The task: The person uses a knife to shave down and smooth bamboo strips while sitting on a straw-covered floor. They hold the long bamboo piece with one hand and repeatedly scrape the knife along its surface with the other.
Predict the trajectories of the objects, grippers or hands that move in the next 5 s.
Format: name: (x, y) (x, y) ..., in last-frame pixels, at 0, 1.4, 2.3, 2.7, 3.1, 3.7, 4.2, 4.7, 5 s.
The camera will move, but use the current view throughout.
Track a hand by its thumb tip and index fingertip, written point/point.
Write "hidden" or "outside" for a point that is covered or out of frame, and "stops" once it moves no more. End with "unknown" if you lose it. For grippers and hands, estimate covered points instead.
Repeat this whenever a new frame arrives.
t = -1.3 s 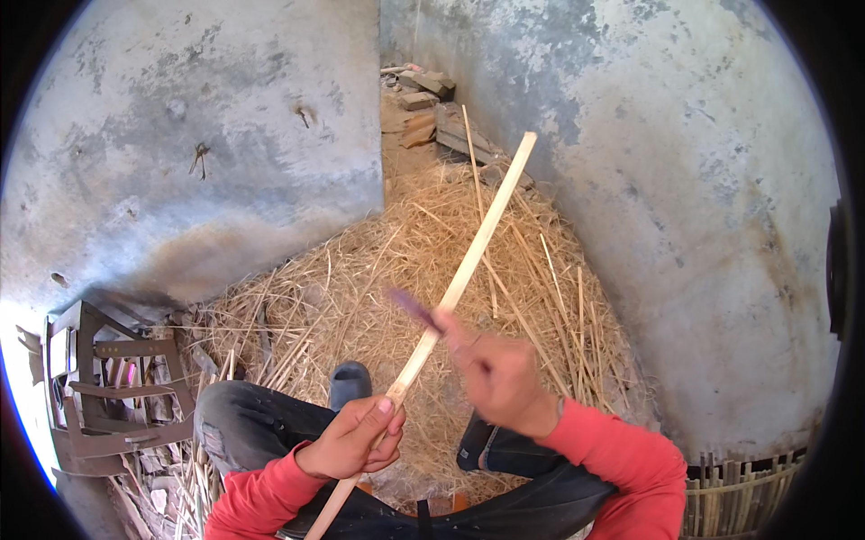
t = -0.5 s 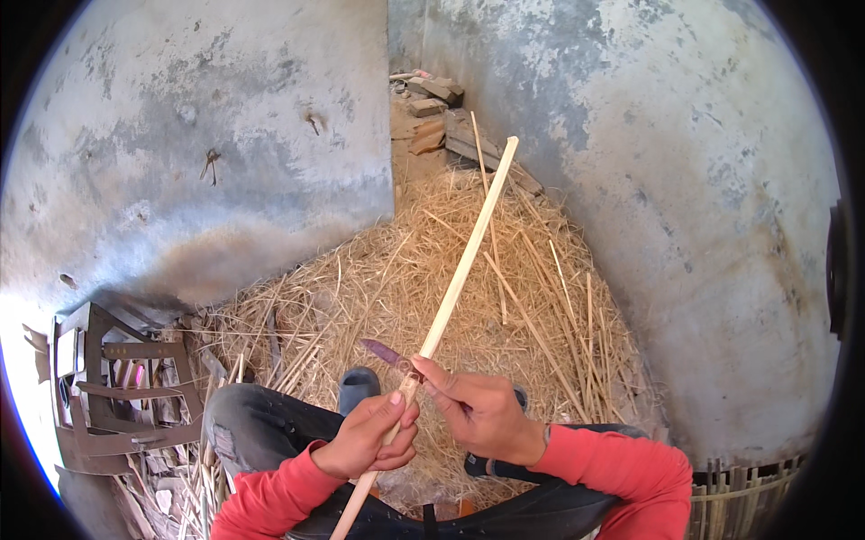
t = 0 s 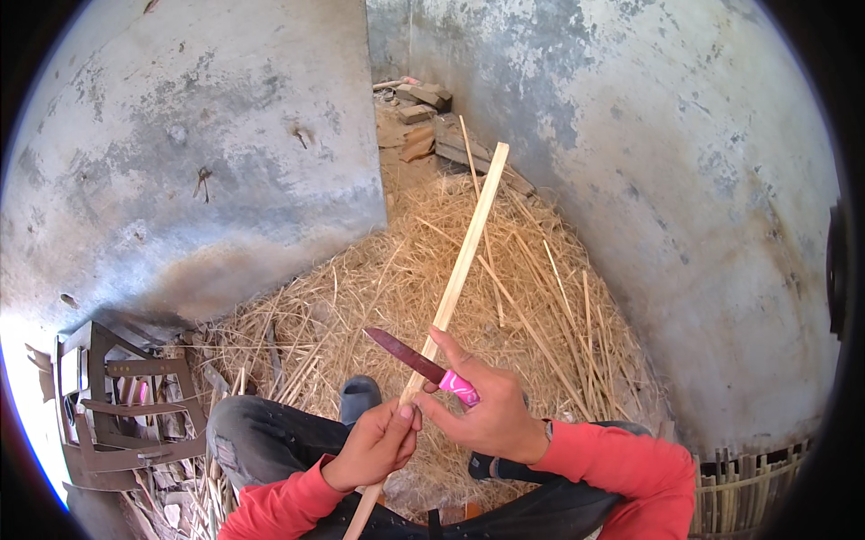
long flat bamboo strip: (437, 335) (466, 363) (406, 395) (395, 390) (394, 394) (394, 395) (395, 405) (427, 407) (452, 393)
pink-handled knife: (441, 377) (517, 312) (425, 413) (439, 387) (421, 404) (425, 392) (463, 328) (524, 285) (581, 250)
left hand: (406, 407)/(417, 428) (418, 436)/(436, 430) (397, 417)/(409, 431) (390, 404)/(401, 428) (388, 405)/(400, 426) (390, 402)/(396, 423) (391, 416)/(391, 442) (405, 429)/(406, 456) (415, 434)/(443, 432)
right hand: (426, 398)/(437, 326) (487, 329)/(491, 329) (416, 422)/(448, 411) (425, 398)/(464, 385) (416, 411)/(447, 399) (423, 394)/(448, 386) (466, 336)/(488, 338) (481, 308)/(516, 322) (536, 264)/(560, 284)

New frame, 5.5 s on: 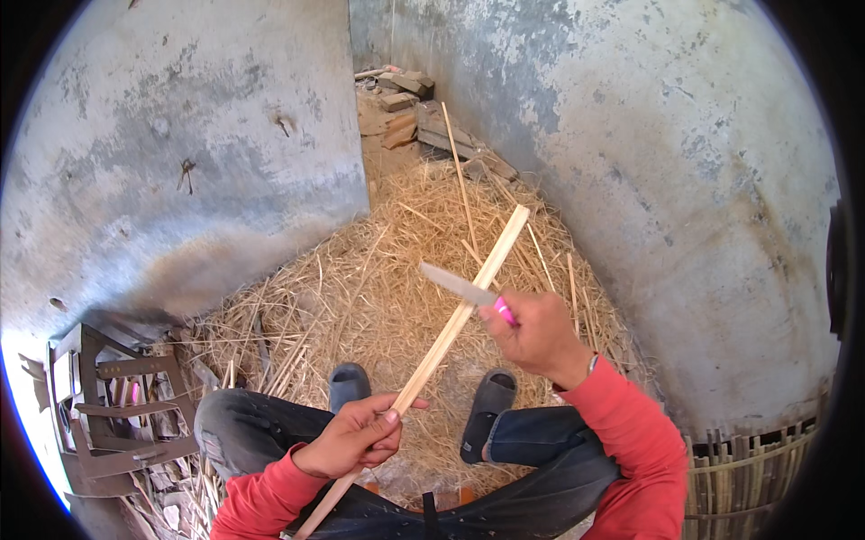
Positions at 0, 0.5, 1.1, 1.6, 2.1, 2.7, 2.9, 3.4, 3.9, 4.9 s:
long flat bamboo strip: (426, 369) (425, 370) (428, 373) (429, 374) (411, 367) (416, 355) (423, 363) (444, 353) (438, 347) (430, 346)
pink-handled knife: (495, 301) (537, 241) (568, 236) (528, 251) (439, 340) (413, 370) (480, 289) (523, 254) (496, 268) (424, 361)
left hand: (397, 413)/(423, 405) (391, 413)/(418, 408) (394, 414)/(420, 414) (396, 413)/(423, 409) (386, 404)/(412, 388) (387, 398)/(416, 381) (395, 404)/(423, 392) (399, 422)/(414, 392) (392, 417)/(410, 390) (391, 409)/(408, 379)
right hand: (490, 299)/(514, 313) (510, 258)/(526, 275) (568, 232)/(568, 259) (531, 259)/(530, 287) (460, 321)/(470, 343) (434, 354)/(440, 362) (455, 307)/(458, 322) (523, 261)/(518, 290) (508, 280)/(508, 315) (441, 346)/(452, 361)

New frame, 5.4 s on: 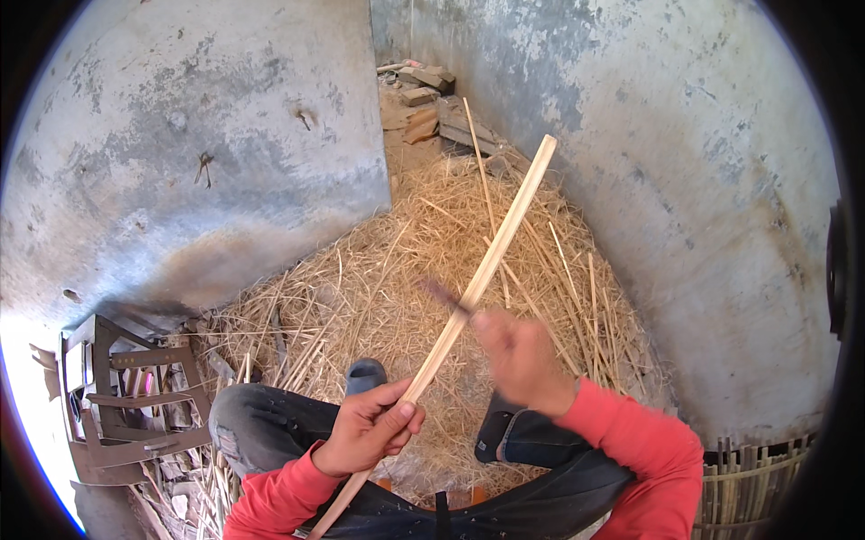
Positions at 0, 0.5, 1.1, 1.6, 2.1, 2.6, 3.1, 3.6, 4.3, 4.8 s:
pink-handled knife: (470, 315) (482, 298) (498, 284) (468, 321) (430, 385) (444, 358) (480, 325) (482, 308) (465, 339) (522, 260)
right hand: (484, 317)/(489, 338) (484, 315)/(493, 333) (495, 303)/(498, 325) (470, 334)/(476, 350) (445, 376)/(458, 389) (460, 351)/(472, 366) (490, 320)/(501, 342) (500, 304)/(504, 330) (480, 330)/(490, 346) (510, 287)/(512, 313)

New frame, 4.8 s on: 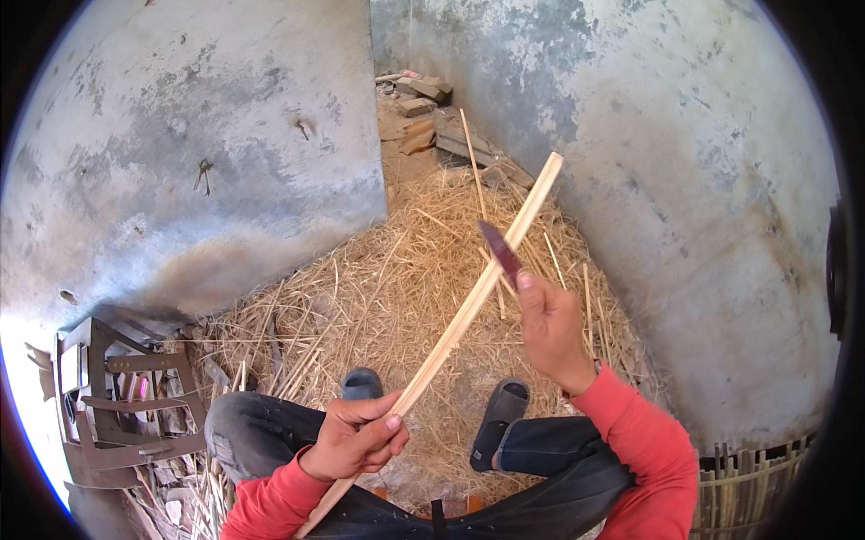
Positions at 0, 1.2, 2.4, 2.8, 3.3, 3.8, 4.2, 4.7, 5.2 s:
long flat bamboo strip: (445, 346) (469, 342) (453, 376) (456, 375) (438, 367) (428, 372) (427, 369) (427, 368) (426, 362)
pink-handled knife: (516, 271) (532, 291) (570, 255) (565, 255) (499, 291) (443, 357) (448, 352) (455, 330) (444, 335)
left hand: (389, 419)/(407, 386) (409, 427)/(426, 394) (416, 437)/(431, 399) (411, 434)/(429, 397) (403, 427)/(420, 387) (401, 418)/(419, 382) (401, 415)/(422, 386) stops
right hand: (504, 297)/(507, 323) (498, 311)/(501, 315) (576, 259)/(565, 249) (565, 272)/(560, 233) (517, 305)/(506, 273) (475, 354)/(458, 320) (476, 356)/(458, 320) (470, 360)/(449, 325) (457, 361)/(444, 324)

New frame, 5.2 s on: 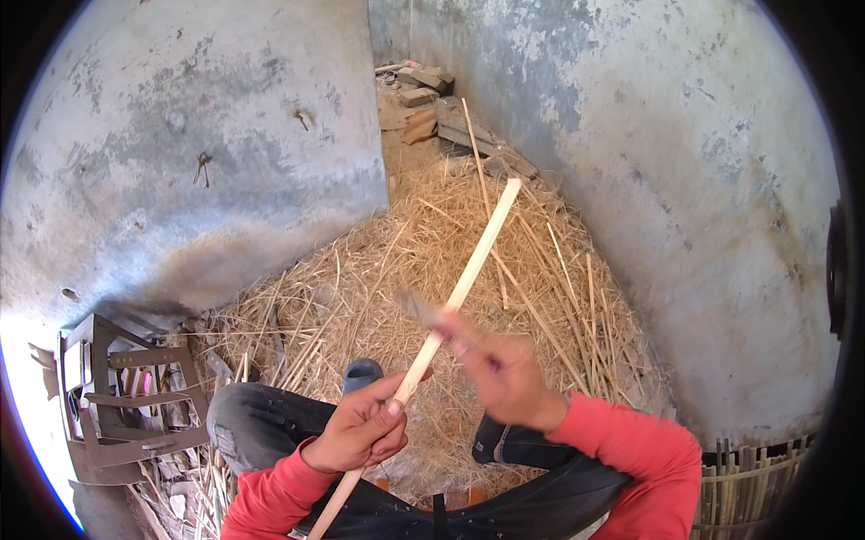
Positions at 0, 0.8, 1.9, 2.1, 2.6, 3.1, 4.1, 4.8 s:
long flat bamboo strip: (426, 354) (463, 374) (508, 360) (502, 354) (473, 339) (484, 346) (451, 330) (473, 339)
pink-handled knife: (443, 327) (507, 298) (631, 211) (621, 210) (551, 268) (602, 204) (499, 272) (523, 281)
left hand: (399, 401)/(426, 373) (422, 408)/(419, 410) (436, 456)/(442, 419) (428, 450)/(433, 412) (416, 437)/(416, 404) (415, 443)/(416, 406) (408, 422)/(405, 387) (416, 425)/(429, 390)
right hand: (457, 353)/(443, 315) (486, 321)/(495, 258) (632, 216)/(636, 184) (621, 229)/(621, 197) (562, 284)/(550, 260) (594, 222)/(590, 195) (494, 303)/(487, 264) (502, 292)/(513, 239)

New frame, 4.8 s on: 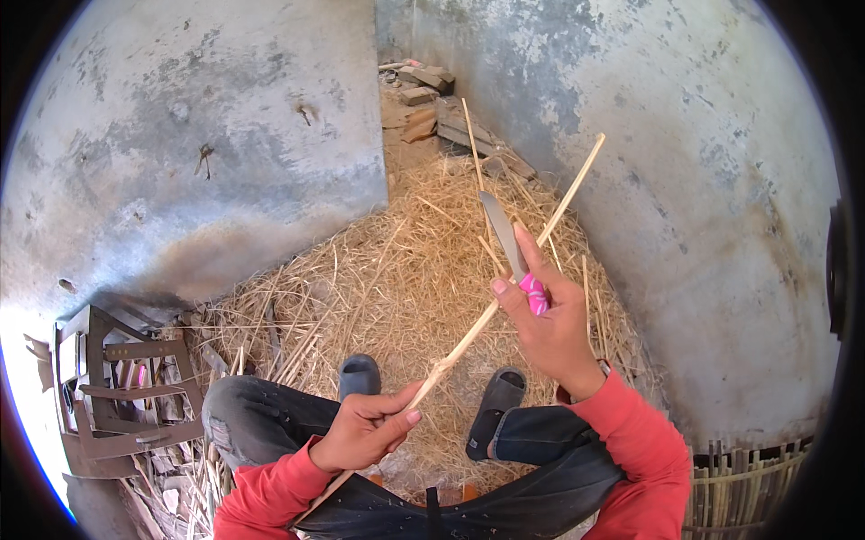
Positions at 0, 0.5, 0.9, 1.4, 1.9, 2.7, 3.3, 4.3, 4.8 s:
long flat bamboo strip: (473, 332) (476, 351) (477, 346) (509, 343) (452, 342) (445, 342) (439, 341) (435, 329) (435, 327)
pink-handled knife: (523, 275) (489, 319) (493, 307) (569, 257) (521, 264) (440, 358) (430, 347) (416, 364) (416, 361)
left hand: (415, 417)/(428, 383) (430, 406)/(432, 398) (417, 398)/(415, 403) (383, 375)/(380, 340) (418, 417)/(429, 389) (417, 413)/(419, 379) (418, 406)/(424, 377) (422, 401)/(426, 366) (420, 398)/(422, 359)
right hand: (502, 286)/(514, 235) (471, 333)/(474, 276) (469, 328)/(475, 271) (545, 277)/(561, 217) (523, 283)/(523, 245) (459, 374)/(435, 345) (453, 356)/(437, 326) (442, 373)/(423, 332) (435, 384)/(415, 344)

